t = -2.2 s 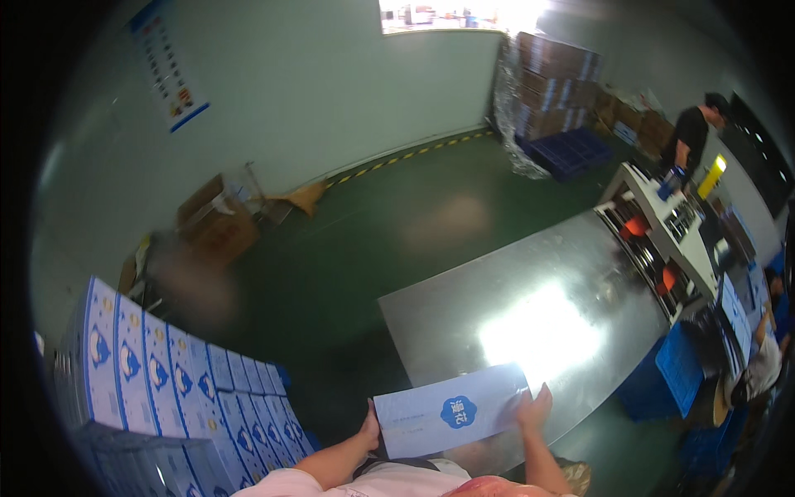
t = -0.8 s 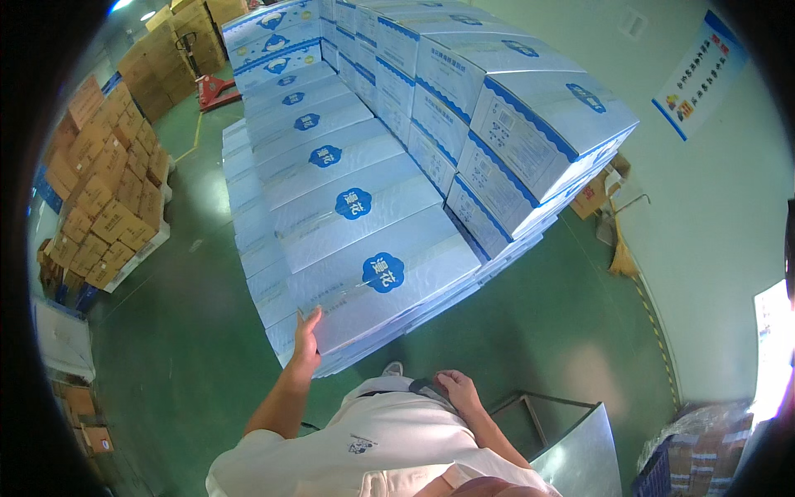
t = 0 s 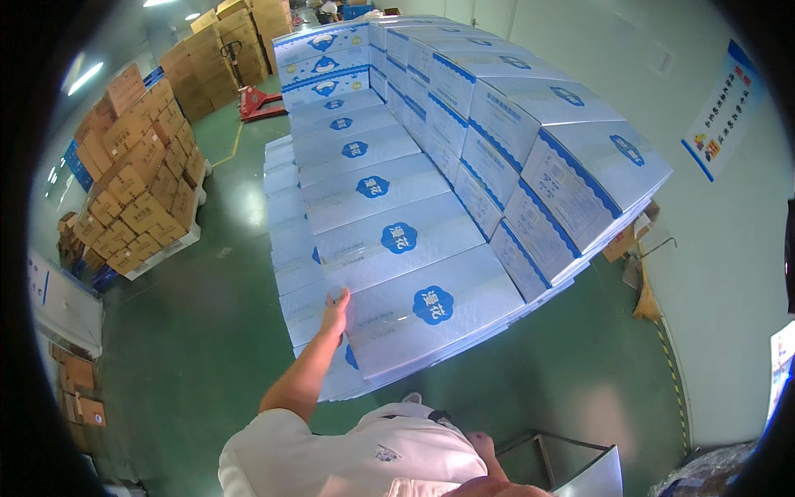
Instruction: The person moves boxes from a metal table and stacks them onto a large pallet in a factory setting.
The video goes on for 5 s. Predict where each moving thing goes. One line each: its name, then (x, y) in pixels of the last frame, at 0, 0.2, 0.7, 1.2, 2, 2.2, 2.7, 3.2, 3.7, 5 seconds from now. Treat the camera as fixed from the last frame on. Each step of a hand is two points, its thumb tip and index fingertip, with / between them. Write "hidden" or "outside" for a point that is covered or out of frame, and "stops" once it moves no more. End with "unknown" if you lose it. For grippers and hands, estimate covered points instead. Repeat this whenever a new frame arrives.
light blue printed carton: hidden hidden outside outside outside outside outside outside outside (527, 430)
left hand: (347, 290)/(333, 290) (350, 290)/(328, 282) (480, 406)/(491, 388) (427, 407)/(426, 401) (492, 448)/(489, 441) (486, 434)/(482, 424) (490, 446)/(484, 434) (486, 449)/(482, 439) (492, 448)/(489, 437) (541, 427)/(535, 386)
right hand: (469, 435)/(471, 438) (475, 448)/(478, 449) (471, 458)/(472, 461) outside outside outside outside outside outside (540, 487)/(551, 482)

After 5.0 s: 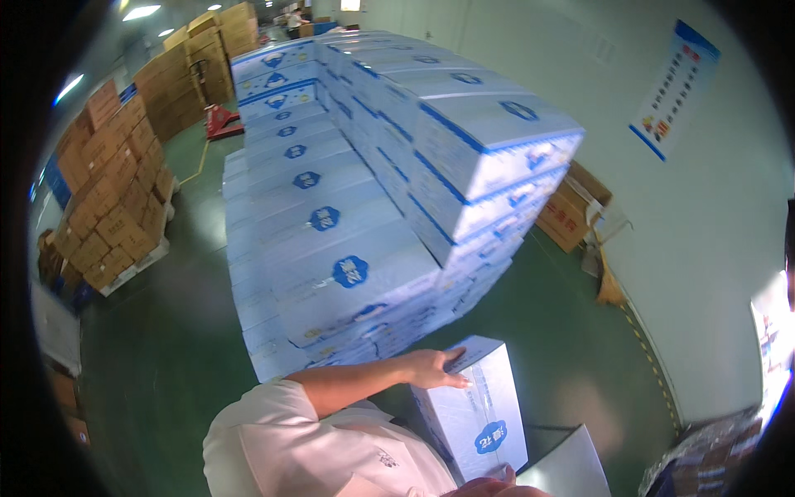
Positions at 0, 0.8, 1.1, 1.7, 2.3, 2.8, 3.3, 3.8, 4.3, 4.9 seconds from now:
light blue printed carton: (476, 410) (298, 127) (284, 111) stops
light blue printed carton: hidden hidden hidden outside outside outside outside outside outside (489, 496)
left hand: (465, 387)/(459, 349) (193, 153)/(201, 154) (315, 282)/(318, 272) (375, 332)/(387, 305) (390, 412)/(401, 404) (409, 423)/(404, 413) (429, 428)/(424, 415) (437, 439)/(431, 424) (464, 457)/(459, 448) (490, 456)/(480, 446)
right hand: (493, 467)/(506, 462) (326, 137)/(341, 130) (358, 289)/(361, 271) (384, 434)/(391, 440) (445, 467)/(445, 468) outside outside outside outside outside

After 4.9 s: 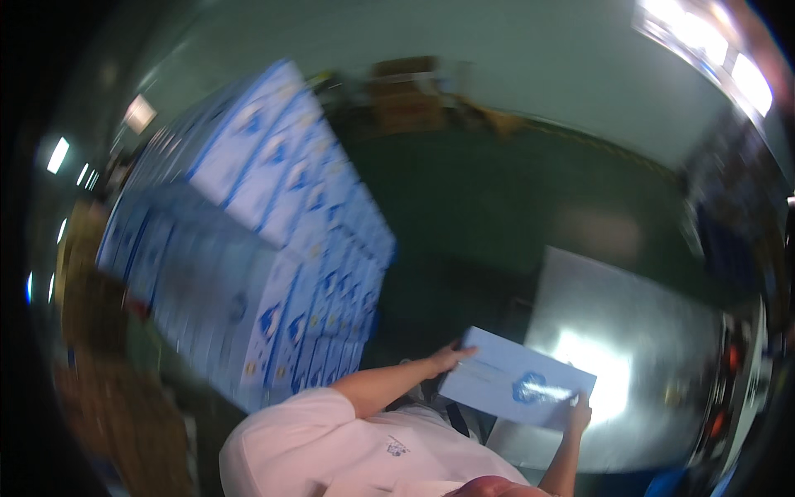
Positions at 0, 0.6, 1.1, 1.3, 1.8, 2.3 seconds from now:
light blue printed carton: (519, 379) (338, 352) (164, 281) (162, 274) stops
left hand: (471, 349)/(467, 344) (243, 368)/(239, 336) (134, 350)/(141, 358) (170, 338)/(160, 347) (206, 302)/(199, 295) (244, 313)/(236, 296)
right hand: (578, 392)/(575, 404) (415, 350)/(427, 348) (138, 289)/(124, 266) (202, 355)/(191, 347) (379, 372)/(386, 371) (428, 414)/(440, 417)

